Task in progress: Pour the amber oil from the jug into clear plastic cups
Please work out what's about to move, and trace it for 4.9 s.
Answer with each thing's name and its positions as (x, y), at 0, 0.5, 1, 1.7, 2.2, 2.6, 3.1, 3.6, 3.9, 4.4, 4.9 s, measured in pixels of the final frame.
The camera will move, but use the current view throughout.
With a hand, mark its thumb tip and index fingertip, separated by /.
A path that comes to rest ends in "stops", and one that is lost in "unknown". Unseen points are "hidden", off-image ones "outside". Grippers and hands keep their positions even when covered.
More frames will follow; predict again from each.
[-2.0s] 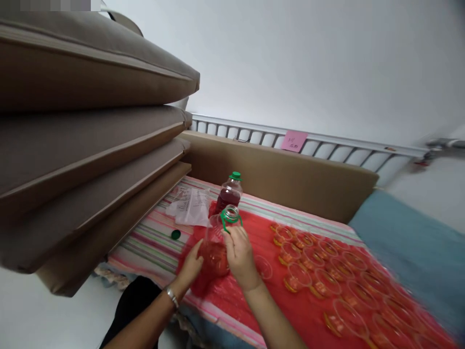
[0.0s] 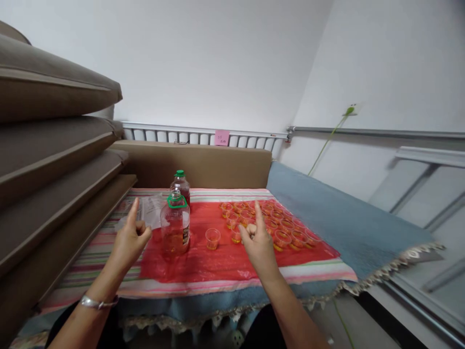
clear oil jug with green handle: (175, 228) (175, 228) (175, 228) (177, 226) (183, 223) (182, 227) (184, 224) stops
clear plastic cup: (212, 238) (212, 238) (212, 238) (214, 238) (210, 237) (210, 217) (187, 187) (181, 187) (181, 187) (182, 185) (180, 182)
left hand: (150, 225)/(134, 199) (131, 241)/(121, 220) (140, 263)/(144, 251) (175, 202)/(169, 190) (176, 206)/(175, 194) (173, 211)/(172, 197) (174, 208)/(173, 195) stops
right hand: (243, 226)/(255, 204) (223, 243)/(229, 220) unknown

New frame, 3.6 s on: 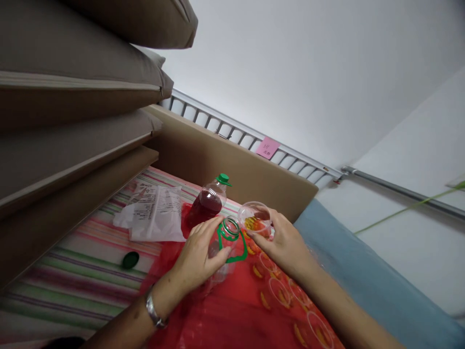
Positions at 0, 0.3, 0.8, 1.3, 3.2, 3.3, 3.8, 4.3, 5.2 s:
clear oil jug with green handle: (219, 260) (219, 260) (220, 259) (220, 259) (210, 257) (210, 254) (210, 257) (214, 257) (217, 259)
clear plastic cup: (255, 220) (255, 218) (256, 216) (258, 211) hidden (232, 244) stops
clear plastic cup: (275, 292) (275, 292) (275, 292) (275, 292) (275, 292) (275, 292) (277, 293) (286, 279) (257, 216)
right hand: (252, 229)/(252, 208) (253, 227)/(252, 206) (257, 225)/(253, 204) (262, 219)/(255, 201) unknown

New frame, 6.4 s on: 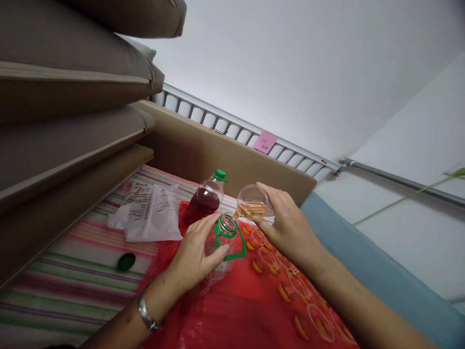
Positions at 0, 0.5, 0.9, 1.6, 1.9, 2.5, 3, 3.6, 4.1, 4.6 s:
clear plastic cup: (254, 204) (243, 208) (251, 202) (241, 234) (239, 236) (247, 233) (248, 234) (243, 233) (239, 238) (238, 231)
left hand: (226, 244)/(222, 216) (227, 243)/(223, 215) (225, 243)/(222, 215) (220, 239)/(220, 213) (218, 239)/(217, 212) (218, 239)/(216, 213) (218, 239)/(216, 213) (219, 239)/(217, 213) (219, 239)/(218, 213) (214, 239)/(212, 213)
right hand: (258, 213)/(252, 185) (255, 214)/(241, 191) (247, 213)/(250, 191) (225, 237)/(234, 230) (218, 242)/(233, 231) (225, 235)/(232, 221) (226, 237)/(231, 221) (222, 240)/(228, 224) (217, 251)/(225, 231) (221, 238)/(226, 229)

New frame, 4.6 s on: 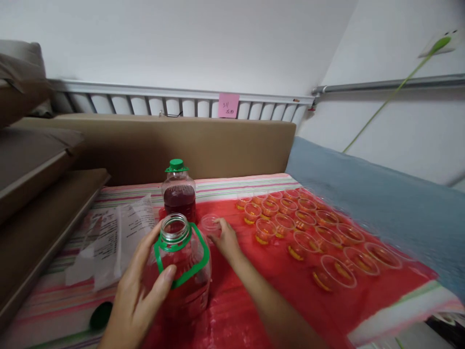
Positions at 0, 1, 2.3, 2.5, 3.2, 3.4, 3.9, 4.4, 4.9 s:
clear oil jug with green handle: (182, 273) (183, 278) (161, 295) stops
clear plastic cup: (211, 226) (207, 215) stops
clear plastic cup: (264, 231) (267, 232) (171, 218) (167, 221) (163, 220) (163, 217) (152, 214) (142, 222) (190, 195)
left hand: (168, 261)/(158, 226) (172, 263)/(163, 226) (171, 271)/(164, 228) (170, 270)/(164, 227) (172, 269)/(165, 227) (171, 270)/(165, 227) (172, 269)/(164, 227) (173, 269)/(165, 227) (170, 267)/(164, 227)
right hand: (210, 233)/(212, 221) (259, 234)/(271, 228) (191, 223)/(200, 186) (190, 223)/(197, 185) (199, 217)/(186, 186) (202, 215)/(185, 184) (198, 210)/(174, 180) (197, 209)/(163, 187) (195, 209)/(199, 180)

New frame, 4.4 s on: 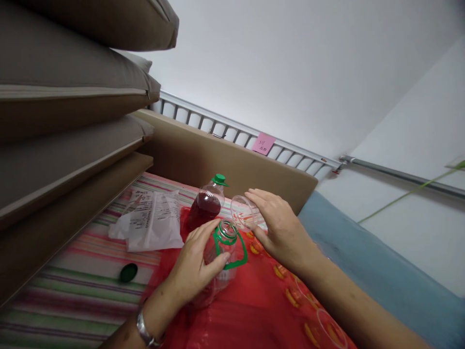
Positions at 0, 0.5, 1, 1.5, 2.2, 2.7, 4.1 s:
clear oil jug with green handle: (215, 267) (215, 266) (223, 259) (225, 259) (226, 256) (221, 262) (215, 267)
clear plastic cup: (245, 212) (256, 207) (235, 217) (228, 224) stops
clear plastic cup: (262, 242) (262, 242) (262, 242) (262, 242) (263, 242) (274, 225) (252, 211)
left hand: (226, 252)/(222, 222) (223, 250)/(221, 221) (220, 247)/(220, 220) (216, 248)/(215, 221) (215, 250)/(217, 222) (223, 250)/(220, 221) (225, 252)/(222, 222)
right hand: (256, 218)/(244, 196) (245, 218)/(252, 198) (229, 217)/(237, 211) (247, 243)/(254, 237) (257, 239)/(265, 240) (266, 226)/(272, 213) (251, 221)/(246, 195)

